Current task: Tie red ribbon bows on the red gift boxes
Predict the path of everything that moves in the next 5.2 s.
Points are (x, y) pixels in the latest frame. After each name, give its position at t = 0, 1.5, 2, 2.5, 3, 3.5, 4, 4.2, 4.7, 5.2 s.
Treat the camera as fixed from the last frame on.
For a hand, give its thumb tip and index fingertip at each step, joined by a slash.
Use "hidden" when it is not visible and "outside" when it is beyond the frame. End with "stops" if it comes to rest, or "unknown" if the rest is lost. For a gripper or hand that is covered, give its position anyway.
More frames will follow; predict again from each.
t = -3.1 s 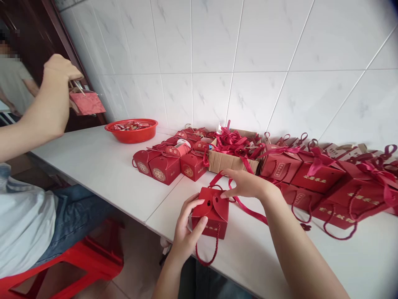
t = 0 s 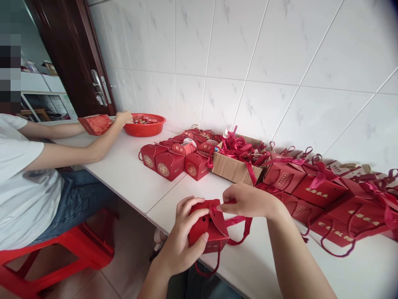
red satin ribbon: (246, 230) (246, 230) (245, 230) (244, 234) (223, 206) (279, 192) (257, 214) (245, 230) (229, 243) (229, 244)
left hand: (206, 231)/(212, 214) (206, 230)/(213, 221) (207, 232)/(216, 219) (204, 228)/(206, 201) (205, 228)/(206, 199) (206, 227)/(207, 199) (205, 224)/(203, 195) (202, 222)/(203, 196) (191, 219)/(191, 193) (191, 218)/(192, 193)
right hand: (218, 209)/(236, 211) (217, 208)/(223, 213) (216, 208)/(220, 210) (209, 210)/(207, 204) (229, 186)/(232, 191) (345, 161)/(355, 153) (287, 163)/(288, 160) (250, 181)/(251, 181) (211, 211)/(209, 217) (208, 214)/(207, 219)

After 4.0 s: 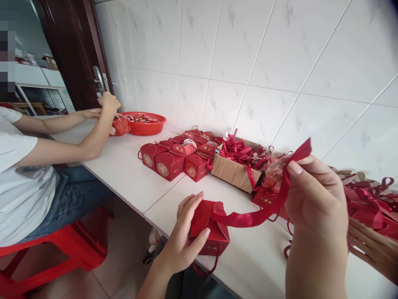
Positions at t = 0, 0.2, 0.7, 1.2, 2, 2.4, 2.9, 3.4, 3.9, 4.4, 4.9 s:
red gift box with cord handle: (210, 228) (209, 228) (209, 231) (208, 230) (208, 230) (209, 230) (208, 231) (206, 229) (206, 229) (204, 230) (211, 206)
red satin ribbon: (258, 217) (246, 232) (228, 246) (228, 247) (228, 248) (227, 247) (225, 247) (217, 218) (172, 207) (208, 216) (213, 197)
left hand: (204, 226)/(203, 196) (201, 223)/(203, 197) (190, 220)/(191, 193) (190, 219)/(192, 194) (192, 220)/(194, 195) (193, 220)/(193, 194) (194, 221)/(198, 195) (176, 203)/(176, 185) (136, 197)/(103, 195) (192, 214)/(191, 209) (205, 195)/(197, 202)
right hand: (289, 167)/(290, 164) (251, 183)/(253, 183) (210, 213)/(208, 219) (208, 216)/(206, 221) (210, 210)/(203, 214) (211, 208)/(205, 211) (208, 209)/(201, 213) (219, 203)/(217, 207) (231, 231)/(228, 216) (229, 224)/(226, 217) (232, 207)/(225, 198)

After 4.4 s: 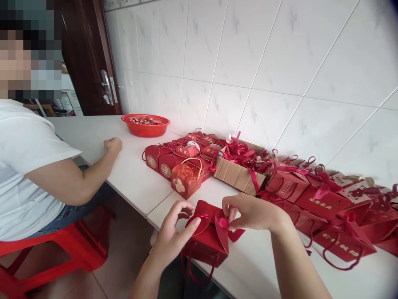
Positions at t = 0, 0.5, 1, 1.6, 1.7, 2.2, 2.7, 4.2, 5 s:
red gift box with cord handle: (208, 234) (214, 209) (232, 202) (245, 195) stops
red satin ribbon: (211, 219) (216, 200) (231, 190) (243, 177) (243, 177) (239, 176) (239, 177) (247, 181) (247, 181)
left hand: (196, 217)/(194, 212) (208, 198)/(200, 205) (207, 183)/(190, 188) (235, 130)/(228, 130) (235, 128)/(228, 125) (234, 130)/(217, 109) (230, 134)/(220, 107) (255, 137)/(250, 149) (243, 143)/(244, 133)
right hand: (233, 229)/(230, 221) (236, 211)/(228, 201) (254, 199)/(259, 199) (277, 160)/(279, 175) (277, 158)/(277, 173) (281, 152)/(268, 157) (273, 155)/(271, 152) (294, 152)/(298, 144) (305, 150)/(309, 141)

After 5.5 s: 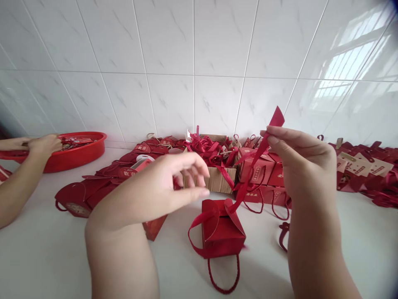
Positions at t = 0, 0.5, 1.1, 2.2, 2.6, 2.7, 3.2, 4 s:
red satin ribbon: (221, 210) (222, 209) (220, 207) (222, 209) (222, 208) (222, 208) (225, 201) (230, 198)
left hand: (207, 189)/(207, 182) (209, 215)/(203, 210) (202, 202)/(209, 196) (204, 218)/(222, 204) (213, 175)/(216, 166) (215, 164)/(217, 165) (202, 137)/(231, 144) (247, 168)/(245, 158)
right hand: (269, 140)/(271, 130) (269, 142)/(270, 131) (273, 139)/(274, 129) (270, 140)/(271, 131) (269, 141)/(270, 131) (269, 141)/(270, 132) (248, 155)/(248, 137) (250, 155)/(253, 153)

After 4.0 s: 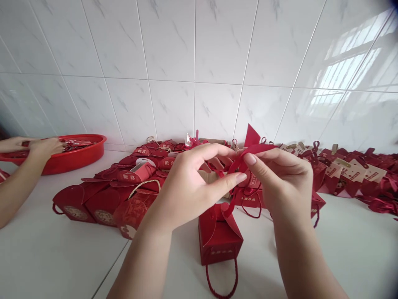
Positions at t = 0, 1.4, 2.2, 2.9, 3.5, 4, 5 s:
red satin ribbon: (228, 201) (223, 206) (226, 188) (229, 186) (223, 184) (228, 185) (222, 173)
left hand: (244, 173)/(242, 163) (228, 143)/(220, 149) (241, 161)/(229, 158) (241, 167)/(231, 164) (226, 167)/(222, 180) (234, 172)/(220, 190) (203, 174)/(197, 171)
right hand: (247, 160)/(250, 159) (256, 154)/(260, 144) (245, 159)/(241, 149) (244, 159)/(229, 173) (236, 183)/(231, 193) (238, 176)/(241, 191) (249, 164)/(274, 182)

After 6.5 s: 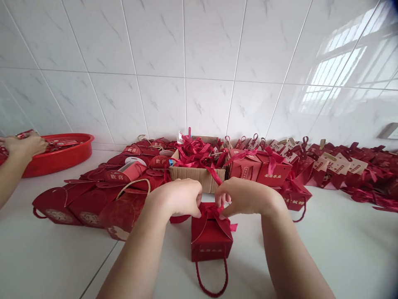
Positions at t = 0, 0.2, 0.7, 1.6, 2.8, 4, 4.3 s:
red satin ribbon: (211, 212) (211, 211) (215, 211) (218, 212) (221, 213) (219, 221) (219, 220)
left hand: (198, 214)/(195, 210) (201, 217)/(196, 202) (202, 212)/(196, 210) (200, 209)/(199, 225) (197, 214)/(196, 221) (188, 213)/(177, 231) (186, 210)/(177, 227)
right hand: (223, 215)/(220, 212) (226, 216)/(224, 214) (229, 211)/(231, 210) (240, 207)/(251, 221) (253, 207)/(266, 224) (256, 230)/(261, 237) (257, 233)/(267, 240)

